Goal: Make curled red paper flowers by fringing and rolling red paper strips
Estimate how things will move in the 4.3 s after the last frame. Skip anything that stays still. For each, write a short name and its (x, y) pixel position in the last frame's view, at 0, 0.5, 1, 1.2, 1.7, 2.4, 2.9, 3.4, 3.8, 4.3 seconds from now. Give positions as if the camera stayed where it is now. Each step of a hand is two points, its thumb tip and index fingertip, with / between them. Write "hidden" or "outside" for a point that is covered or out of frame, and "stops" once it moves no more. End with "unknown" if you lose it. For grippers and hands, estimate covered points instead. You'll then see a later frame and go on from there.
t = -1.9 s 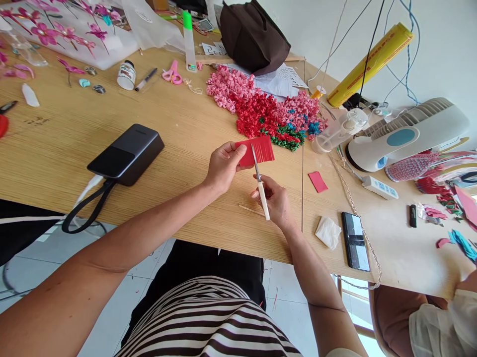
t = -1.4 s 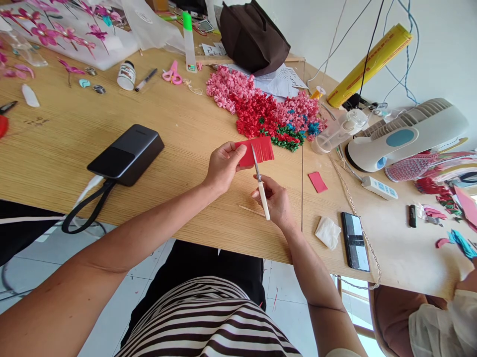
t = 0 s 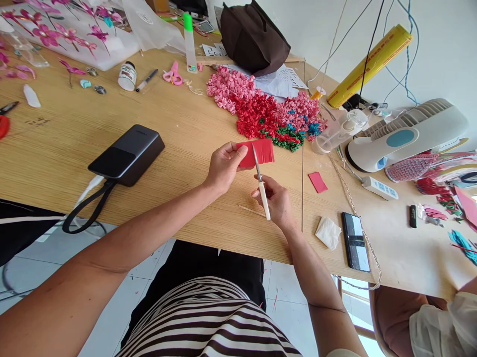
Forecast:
fringed red paper strip: (256, 154) (250, 148) (249, 146) (249, 147) (250, 147) (252, 150) (254, 151) stops

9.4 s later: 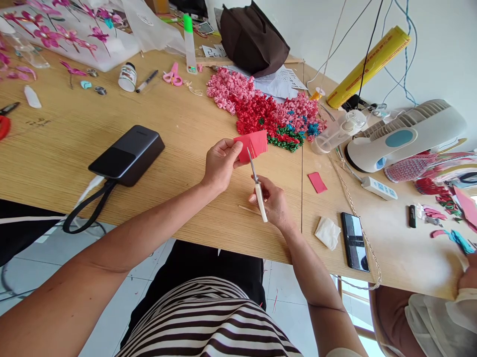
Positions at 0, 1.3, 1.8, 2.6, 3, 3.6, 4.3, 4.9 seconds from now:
fringed red paper strip: (250, 146) (251, 146) (251, 145) (256, 150) stops

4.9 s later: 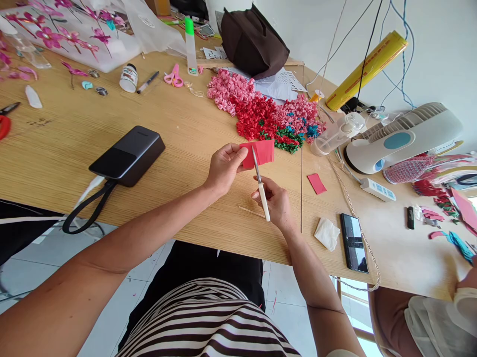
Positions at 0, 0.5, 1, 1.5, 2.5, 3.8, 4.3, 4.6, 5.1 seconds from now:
fringed red paper strip: (257, 154) (250, 145) (250, 146) (250, 146) (254, 150) (257, 154) (258, 154) (254, 148) (252, 146)
left hand: (252, 146)/(241, 154) (245, 137)/(235, 148) (246, 138)/(235, 150) (245, 138)/(236, 149) (249, 143)/(240, 152) (252, 147)/(242, 155) (252, 146)/(242, 153) (247, 140)/(237, 150) (246, 138)/(236, 149)

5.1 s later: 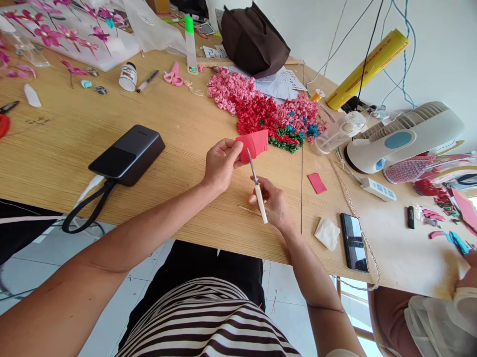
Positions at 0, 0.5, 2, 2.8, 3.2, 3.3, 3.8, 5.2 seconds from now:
fringed red paper strip: (252, 145) (252, 145) (257, 151) (258, 152) (258, 152) (258, 152) (258, 152) (254, 146)
left hand: (247, 137)/(236, 148) (247, 136)/(236, 148) (251, 144)/(240, 153) (252, 144)/(241, 154) (252, 145)/(241, 154) (253, 145)/(241, 154) (253, 145)/(242, 153) (247, 139)/(236, 149)

